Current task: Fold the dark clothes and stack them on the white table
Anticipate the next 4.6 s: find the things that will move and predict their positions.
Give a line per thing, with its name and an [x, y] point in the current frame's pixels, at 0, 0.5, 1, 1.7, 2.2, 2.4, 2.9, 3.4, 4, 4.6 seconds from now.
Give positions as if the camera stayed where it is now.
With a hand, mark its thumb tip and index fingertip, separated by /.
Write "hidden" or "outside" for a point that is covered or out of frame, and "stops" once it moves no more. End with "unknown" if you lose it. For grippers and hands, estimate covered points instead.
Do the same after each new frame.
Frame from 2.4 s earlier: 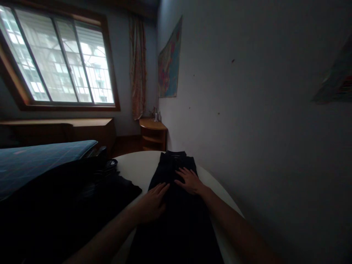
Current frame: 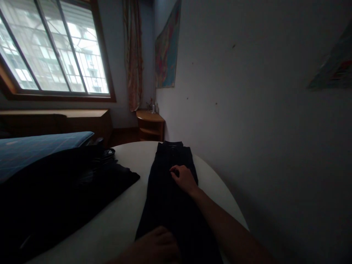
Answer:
left hand: outside [173, 260]/[181, 250] [162, 237]/[168, 201] [160, 216]/[166, 197] [158, 215]/[166, 198] [161, 221]/[166, 197] [161, 224]/[166, 196] [177, 229]/[184, 212] [166, 227]/[175, 226] [182, 257]/[182, 253]
right hand: [172, 173]/[170, 172] [172, 172]/[170, 172] [169, 165]/[170, 162] [160, 146]/[159, 142] [156, 147]/[155, 146] [149, 154]/[155, 152] [165, 160]/[163, 158] [179, 173]/[175, 170] [180, 173]/[175, 172] [176, 172]/[171, 171]

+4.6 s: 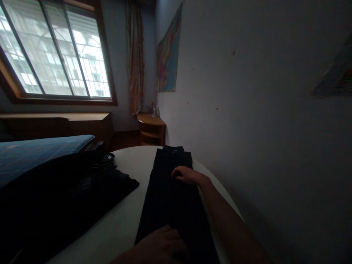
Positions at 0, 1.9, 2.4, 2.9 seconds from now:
right hand: [177, 179]/[172, 177] [183, 154]/[184, 149] [174, 159]/[177, 154] [174, 158]/[177, 156]

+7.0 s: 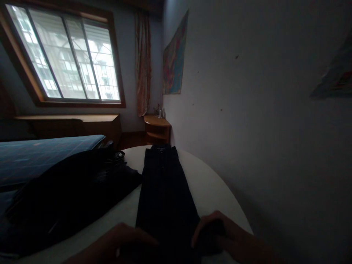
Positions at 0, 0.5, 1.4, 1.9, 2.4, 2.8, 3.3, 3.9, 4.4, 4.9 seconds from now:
dark navy collared shirt: [166, 199] [164, 179] [164, 182] [163, 176] [165, 191] [165, 196] [165, 196] [166, 193] [164, 191] [164, 191]
left hand: [139, 254]/[150, 247] [152, 154]/[154, 152] [150, 164]/[149, 157] [151, 171]/[150, 164] [152, 184]/[153, 180] [157, 188]/[156, 183] [158, 190]/[155, 187] [156, 165]/[158, 162] [149, 160]/[149, 154] [149, 164]/[149, 160]
right hand: [206, 235]/[197, 238] [176, 154]/[175, 156] [171, 166]/[171, 163] [159, 198]/[158, 198] [156, 235]/[155, 243] [173, 189]/[173, 173] [173, 195]/[176, 187] [177, 166]/[173, 164] [177, 160]/[170, 156] [178, 163]/[174, 163]

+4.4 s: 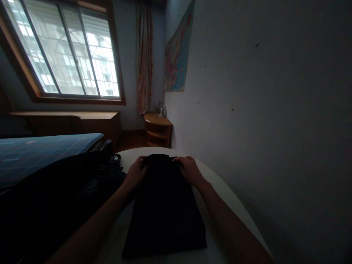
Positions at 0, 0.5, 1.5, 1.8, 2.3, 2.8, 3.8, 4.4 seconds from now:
dark navy collared shirt: [165, 204] [165, 205] [167, 200] [167, 201] [170, 204] [176, 223] [176, 219] [175, 219]
left hand: [148, 166]/[148, 159] [148, 171]/[148, 166] [150, 171]/[143, 159] [144, 195]/[141, 176] [144, 236]/[145, 205] unknown
right hand: [180, 167]/[172, 162] [182, 170]/[176, 170] [184, 171]/[186, 163] [191, 207]/[192, 187] [205, 222]/[198, 208] [216, 239]/[207, 232] [177, 183]/[178, 174] [186, 182]/[184, 171]

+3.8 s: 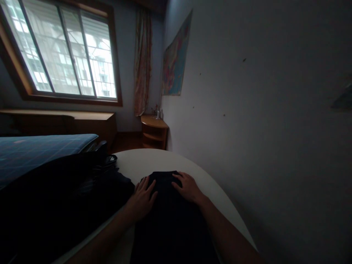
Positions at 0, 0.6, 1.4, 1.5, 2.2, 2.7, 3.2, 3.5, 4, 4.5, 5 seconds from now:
dark navy collared shirt: [171, 219] [169, 218] [170, 217] [170, 217] [173, 205] [175, 228] [171, 230] [172, 234] [174, 230] [170, 228] [174, 230]
left hand: [156, 192]/[155, 181] [149, 188]/[146, 173] [152, 181]/[150, 181] [151, 180]/[149, 180] [156, 164]/[154, 164] [146, 220]/[144, 218] [140, 257]/[141, 258] [165, 211]/[169, 202] [163, 207]/[159, 193] [155, 195]/[154, 197] [170, 217]/[171, 196]
right hand: [172, 183]/[173, 175] [180, 182]/[179, 172] [185, 179]/[184, 174] [185, 179]/[184, 175] [191, 166]/[190, 162] [211, 227]/[190, 206] outside/[186, 242] [176, 220]/[172, 207] [183, 191]/[184, 192] [173, 186]/[178, 193] [169, 198]/[166, 189]

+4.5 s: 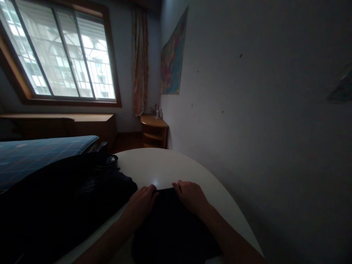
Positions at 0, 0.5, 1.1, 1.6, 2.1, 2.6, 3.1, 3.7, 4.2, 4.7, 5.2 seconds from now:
dark navy collared shirt: [172, 224] [175, 225] [170, 223] [167, 217] [172, 202] [172, 202] [174, 197] [173, 193] [172, 192] [172, 192] [184, 177]
left hand: [156, 193]/[156, 195] [171, 213]/[172, 193] [164, 213]/[169, 196] [160, 204]/[163, 191] [154, 191]/[158, 184] [163, 208]/[163, 190] [156, 198]/[157, 185] [155, 202]/[155, 188] stops
right hand: [173, 183]/[178, 190] [170, 195]/[167, 187] [165, 235]/[163, 196] [159, 257]/[157, 200] [155, 234]/[163, 196] [170, 224]/[170, 192] [162, 228]/[160, 198] unknown

